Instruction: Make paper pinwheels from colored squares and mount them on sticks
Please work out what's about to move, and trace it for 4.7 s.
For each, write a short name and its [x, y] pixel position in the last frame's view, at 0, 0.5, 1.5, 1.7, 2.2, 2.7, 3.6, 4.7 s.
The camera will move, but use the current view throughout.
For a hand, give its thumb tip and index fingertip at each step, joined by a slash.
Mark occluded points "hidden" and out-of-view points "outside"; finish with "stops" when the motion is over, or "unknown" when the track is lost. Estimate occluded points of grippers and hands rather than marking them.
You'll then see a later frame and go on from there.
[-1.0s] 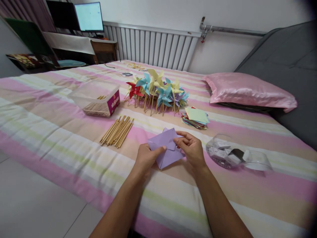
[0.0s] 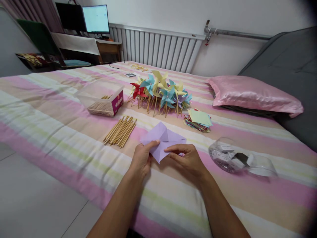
purple paper pinwheel: [161, 142] [162, 141] [165, 140] [165, 140] [165, 141] [170, 142] [168, 148] [159, 141]
left hand: [161, 140]/[160, 137] [163, 140]/[161, 139] [167, 141]/[165, 145] [167, 142]/[164, 145] [167, 141]/[165, 140] [171, 143]/[172, 145] [171, 148]/[168, 150] [158, 138]/[156, 137]
right hand: [167, 154]/[164, 151] [167, 146]/[167, 149] [169, 143]/[170, 147] [168, 143]/[169, 148] [170, 143]/[171, 137] [174, 141]/[172, 141] [173, 147]/[173, 150] [166, 155]/[160, 150]

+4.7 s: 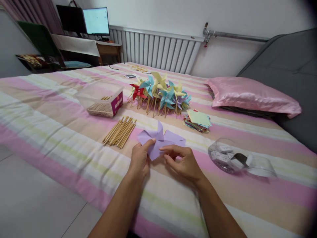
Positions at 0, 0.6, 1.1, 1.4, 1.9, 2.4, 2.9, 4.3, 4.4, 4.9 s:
purple paper pinwheel: [158, 141] [160, 141] [162, 141] [164, 141] [165, 141] [164, 141] [167, 143] [169, 152] [168, 152] [167, 151]
left hand: [157, 139]/[156, 137] [160, 140]/[159, 138] [162, 141]/[160, 143] [166, 141]/[164, 145] [167, 142]/[166, 144] [165, 141]/[164, 144] [170, 144]/[170, 144] [170, 153]/[165, 157] [170, 152]/[165, 156] [168, 151]/[165, 154]
right hand: [165, 156]/[159, 151] [161, 157]/[157, 154] [165, 147]/[164, 150] [167, 145]/[166, 149] [168, 145]/[167, 149] [167, 146]/[174, 144] [170, 143]/[176, 137] [172, 152]/[174, 140] [172, 151]/[174, 140] [182, 140]/[187, 133]

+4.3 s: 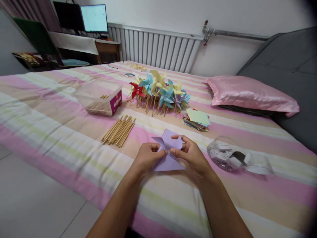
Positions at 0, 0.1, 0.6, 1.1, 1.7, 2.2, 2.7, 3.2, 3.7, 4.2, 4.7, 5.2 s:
purple paper pinwheel: [167, 151] [167, 150] [165, 149] [157, 141] [160, 141] [164, 140] [166, 139] [165, 140] [156, 137] [157, 139] [157, 143] [157, 144]
left hand: [169, 151]/[164, 156] [168, 151]/[164, 155] [167, 149]/[164, 152] [157, 139]/[155, 141] [162, 139]/[158, 144] [164, 140]/[162, 144] [166, 141]/[165, 147] [166, 141]/[164, 147] [157, 136]/[154, 139] [158, 139]/[154, 143] [155, 144]/[155, 147] [155, 146]/[156, 147]
right hand: [171, 150]/[173, 138] [171, 149]/[173, 138] [181, 138]/[186, 132] [164, 160]/[157, 152] [162, 150]/[163, 152] [167, 143]/[169, 148] [168, 142]/[170, 147] [166, 144]/[168, 149] [181, 135]/[183, 135] [197, 150]/[196, 147] [236, 174]/[238, 162] [242, 162]/[233, 148]

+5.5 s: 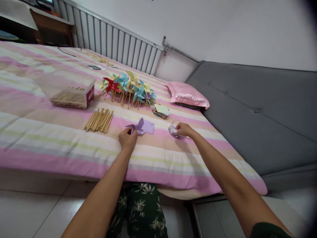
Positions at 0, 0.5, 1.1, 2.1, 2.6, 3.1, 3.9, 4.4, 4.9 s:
clear round tub with small tack boxes: [175, 130] [175, 130] [175, 130] [175, 130] [175, 130] [175, 130] [175, 130] [179, 128] [179, 124]
small bunch of metal thumbtacks: hidden hidden hidden hidden hidden [181, 128] [168, 130] stops
right hand: [175, 131]/[176, 129] [173, 137]/[173, 136] [173, 139]/[173, 138] [173, 136]/[173, 135] [175, 134]/[176, 135] [179, 126]/[179, 128] [165, 127]/[167, 126] [175, 135]/[173, 133] [175, 129]/[176, 128]

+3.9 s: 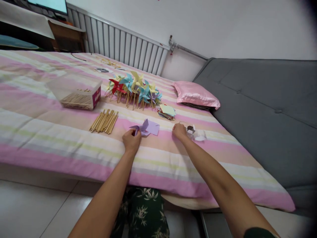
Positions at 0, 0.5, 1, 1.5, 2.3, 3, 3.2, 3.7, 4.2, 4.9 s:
purple paper pinwheel: [142, 130] [142, 129] [142, 129] [145, 127] [150, 124] stops
clear round tub with small tack boxes: [186, 132] [185, 130] [186, 125] stops
single metal thumbtack: hidden hidden hidden hidden hidden hidden hidden [171, 127] [171, 128] [162, 121]
right hand: [171, 128]/[173, 127] [182, 136]/[179, 134] [181, 130]/[183, 129] [178, 130]/[175, 127] [176, 130]/[174, 130] [176, 130]/[173, 129] [176, 129]/[173, 129] [173, 127]/[170, 127] [174, 129]/[171, 128] [163, 121]/[162, 121]

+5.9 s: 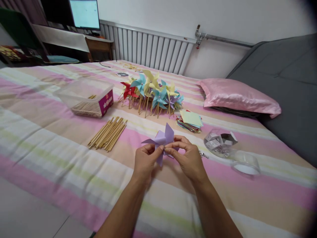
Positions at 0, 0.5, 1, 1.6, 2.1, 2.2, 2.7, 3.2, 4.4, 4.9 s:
purple paper pinwheel: [163, 143] [163, 143] [163, 143] [164, 143] [164, 144] [164, 144] [165, 143] [165, 144] [171, 149] [169, 149]
left hand: [165, 146]/[160, 155] [165, 145]/[164, 150] [166, 146]/[164, 152] [166, 147]/[164, 150] [165, 147]/[164, 148] [165, 147]/[164, 149] [166, 147]/[165, 150] [166, 148]/[166, 148] [165, 150]/[163, 151] [116, 142]/[116, 142]
right hand: [165, 148]/[164, 147] [166, 147]/[165, 149] [167, 146]/[172, 146] [166, 147]/[166, 150] [166, 147]/[165, 150] [166, 147]/[165, 149] [167, 147]/[166, 149] [167, 147]/[165, 148] [170, 152]/[174, 154] [168, 152]/[171, 153]

